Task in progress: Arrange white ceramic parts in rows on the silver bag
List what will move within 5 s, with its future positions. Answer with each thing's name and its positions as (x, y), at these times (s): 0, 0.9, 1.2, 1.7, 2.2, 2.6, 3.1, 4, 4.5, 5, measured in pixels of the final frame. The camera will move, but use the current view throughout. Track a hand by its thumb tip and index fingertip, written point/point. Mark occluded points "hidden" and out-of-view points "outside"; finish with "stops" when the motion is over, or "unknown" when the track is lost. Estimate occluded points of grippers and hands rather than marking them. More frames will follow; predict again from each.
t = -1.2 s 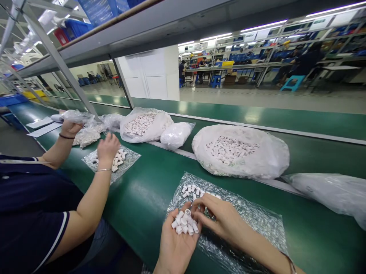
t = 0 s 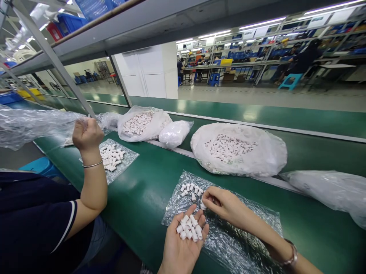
handful of white ceramic parts: (189, 228) (192, 233) (193, 235) (189, 232) (191, 234) (193, 236) (199, 240) (200, 244) (199, 246) (200, 243)
left hand: (185, 211)/(192, 207) (187, 214)/(195, 210) (187, 215)/(196, 211) (186, 214)/(195, 209) (188, 215)/(197, 211) (192, 215)/(196, 217) (195, 219)/(209, 223) (197, 219)/(214, 223) (198, 218)/(213, 221) unknown
right hand: (203, 199)/(206, 206) (203, 207)/(203, 205) (203, 206)/(203, 203) (207, 226)/(206, 221) (204, 222)/(204, 219) (196, 240)/(197, 237) (208, 209)/(209, 208) (207, 223)/(209, 224) (209, 219)/(207, 215) (199, 252)/(197, 243)

